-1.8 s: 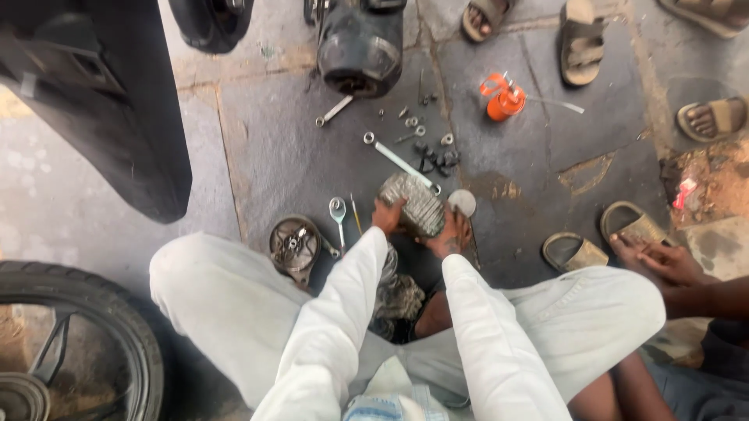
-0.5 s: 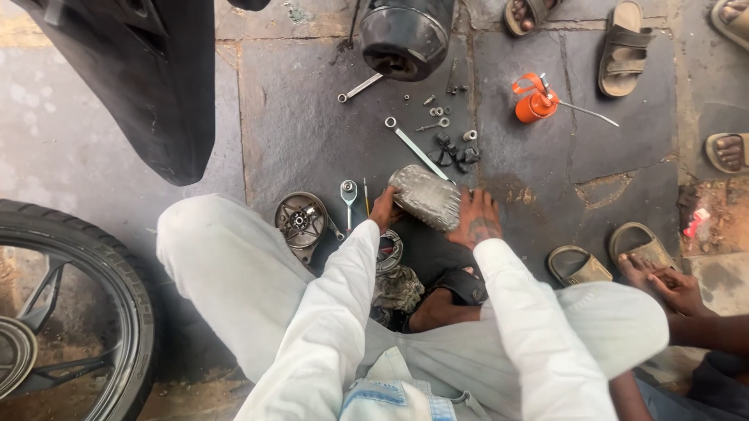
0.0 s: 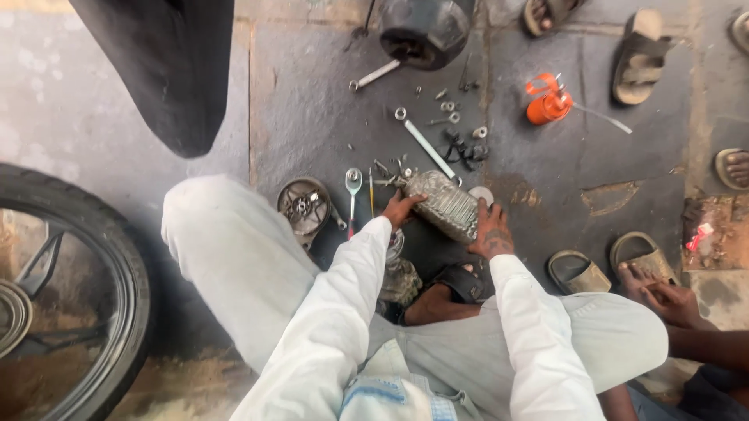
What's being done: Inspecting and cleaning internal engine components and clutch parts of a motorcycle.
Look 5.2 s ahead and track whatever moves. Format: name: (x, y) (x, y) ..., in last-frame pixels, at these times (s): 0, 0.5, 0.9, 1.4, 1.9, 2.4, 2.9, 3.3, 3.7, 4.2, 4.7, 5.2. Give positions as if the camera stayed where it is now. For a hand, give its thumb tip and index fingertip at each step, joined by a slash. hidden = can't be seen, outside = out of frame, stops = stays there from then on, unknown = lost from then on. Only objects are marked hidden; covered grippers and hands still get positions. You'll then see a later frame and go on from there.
clear ribbed plastic jar: (445, 206) (445, 213) (447, 210) (446, 209) (459, 214) (469, 219) (469, 220) (472, 220) (473, 219) (472, 219) (470, 222) (465, 223)
left hand: (422, 195)/(406, 187) (399, 227)/(388, 198) (386, 224)/(385, 213) (387, 227)/(375, 221) (410, 230)/(412, 207) (395, 207)/(402, 185) (390, 211)/(388, 188) (385, 204)/(379, 195) (402, 224)/(393, 196) (393, 197)/(390, 187) (391, 176)/(387, 168) (397, 107)/(401, 95)
right hand: (467, 250)/(480, 197) (471, 253)/(484, 201) (465, 248)/(481, 197) (464, 247)/(479, 195) (440, 236)/(467, 186) (456, 244)/(471, 193) (457, 245)/(471, 192) (458, 246)/(472, 192) (459, 245)/(472, 191) (459, 245)/(472, 191) (456, 244)/(471, 192) (453, 243)/(466, 193)

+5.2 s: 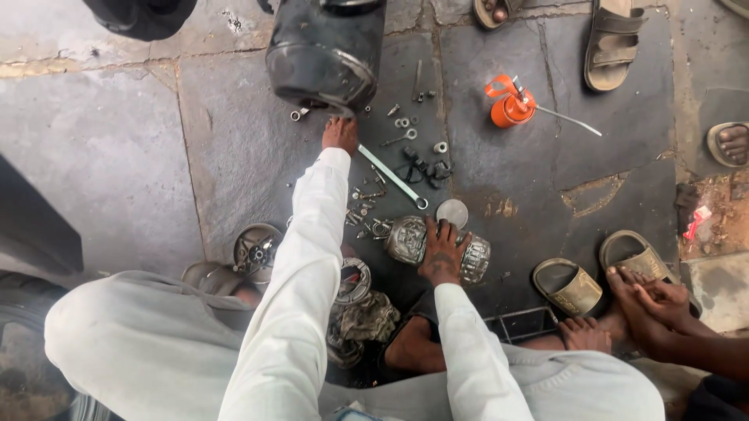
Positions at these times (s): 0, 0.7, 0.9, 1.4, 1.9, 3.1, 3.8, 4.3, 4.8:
left hand: (353, 125)/(356, 112) (325, 190)/(330, 182) (312, 205)/(317, 183) (314, 197)/(306, 170) (320, 197)/(314, 173) (317, 197)/(320, 196) (403, 222)/(390, 227) (397, 219)/(391, 231) (397, 224)/(404, 227)
right hand: (423, 270)/(430, 216) (419, 272)/(431, 216) (422, 274)/(432, 219) (430, 274)/(438, 216) (432, 276)/(442, 219) (430, 273)/(440, 219) (441, 276)/(459, 209) (439, 274)/(452, 217) (435, 266)/(438, 222)

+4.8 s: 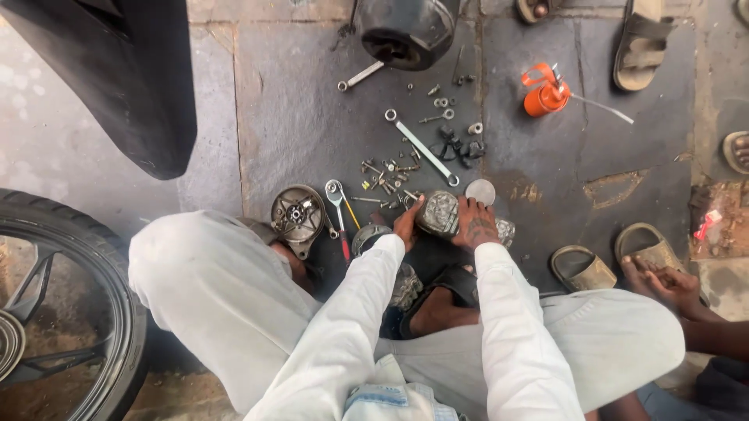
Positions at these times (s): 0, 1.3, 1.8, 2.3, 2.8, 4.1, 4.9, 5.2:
clear ribbed plastic jar: (459, 219) (434, 215) (423, 208) (440, 207) (441, 208) (447, 207) (464, 212) (467, 214)
left hand: (420, 200)/(424, 207) (396, 177)/(412, 181) (389, 174)/(410, 177) (400, 184)/(414, 184) (394, 183)/(406, 178) (401, 184)/(414, 183) (381, 182)/(409, 175) (380, 186)/(405, 183)
right hand: (456, 242)/(461, 199) (439, 259)/(475, 197) (428, 251)/(456, 195) (443, 247)/(476, 196) (441, 246)/(474, 197) (446, 228)/(480, 189) (482, 227)/(516, 201) (486, 224)/(520, 201)

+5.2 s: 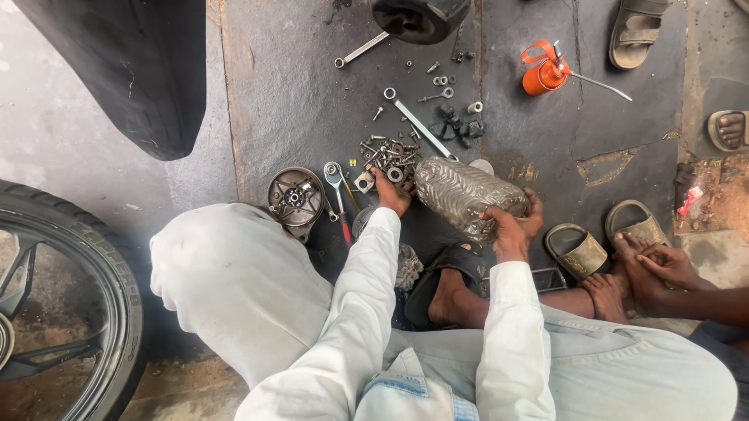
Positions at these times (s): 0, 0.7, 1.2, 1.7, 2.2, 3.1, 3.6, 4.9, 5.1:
clear ribbed plastic jar: (469, 199) (485, 188) (475, 182) (448, 204) (442, 206) (439, 184) (459, 190) (503, 204) (508, 200)
left hand: (372, 167)/(397, 164) (373, 167)/(381, 176) (411, 158)/(426, 168) (404, 166)/(427, 170) (396, 166)/(416, 161) (393, 165)/(414, 164) (403, 170)/(417, 170) (520, 219)/(492, 169) (526, 229)/(502, 171)
right hand: (489, 211)/(524, 186) (513, 201)/(546, 184) (508, 195)/(537, 175) (453, 216)/(495, 188) (441, 213)/(488, 181) (434, 208)/(482, 178) (484, 205)/(515, 177) (547, 216)/(519, 199) (542, 212)/(517, 195)

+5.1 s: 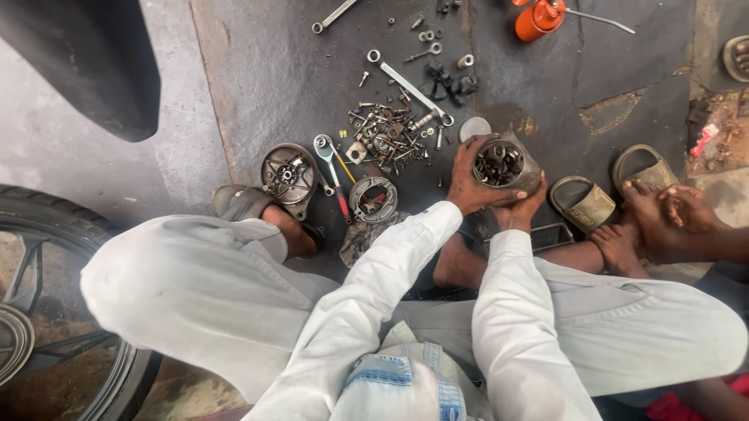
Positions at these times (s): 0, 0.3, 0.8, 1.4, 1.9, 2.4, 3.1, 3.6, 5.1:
clear ribbed plastic jar: (504, 167) (526, 154) (480, 203) (459, 203) (457, 195) (412, 183) (428, 183) (481, 138) (514, 131)
left hand: (521, 196)/(493, 138) (547, 209)/(530, 124) (484, 307)/(517, 218) (456, 317)/(516, 247) (461, 276)/(444, 177) (415, 287)/(468, 193) (401, 282)/(461, 189) (504, 279)/(493, 204) (500, 251)/(574, 176)
right hand: (544, 176)/(518, 161) (558, 158)/(531, 137) (550, 165)/(517, 140) (515, 182)/(479, 155) (503, 172)/(459, 141) (595, 247)/(590, 235) (608, 231)/(617, 214) (604, 184)/(594, 151) (563, 90)/(513, 45)

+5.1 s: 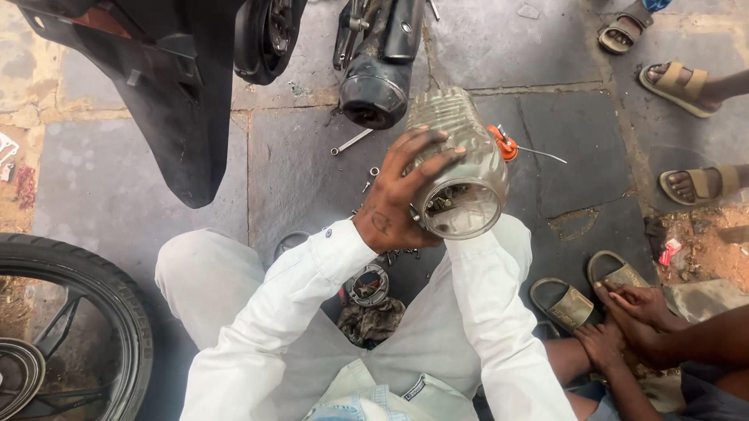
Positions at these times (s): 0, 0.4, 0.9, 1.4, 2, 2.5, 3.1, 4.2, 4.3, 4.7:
clear ribbed plastic jar: (454, 164) (452, 164) (461, 168) (461, 170) (460, 174) (474, 191) (494, 205) (485, 207) (487, 206) (494, 200)
left hand: (448, 238)/(460, 152) (443, 238)/(454, 156) (450, 245)/(459, 161) (450, 245)/(460, 158) (450, 248)/(457, 160) (476, 264)/(478, 182) (480, 276)/(461, 198) (484, 270)/(451, 194) (484, 266)/(445, 186) (490, 262)/(442, 177)
right hand: (491, 147)/(460, 126) (501, 185)/(471, 168) (505, 205)/(474, 191) (501, 211)/(467, 201) (504, 213)/(469, 207) (525, 181)/(480, 180) (520, 141)/(471, 151) (496, 152)/(490, 164) (505, 149)/(493, 161) (549, 140)/(521, 156)

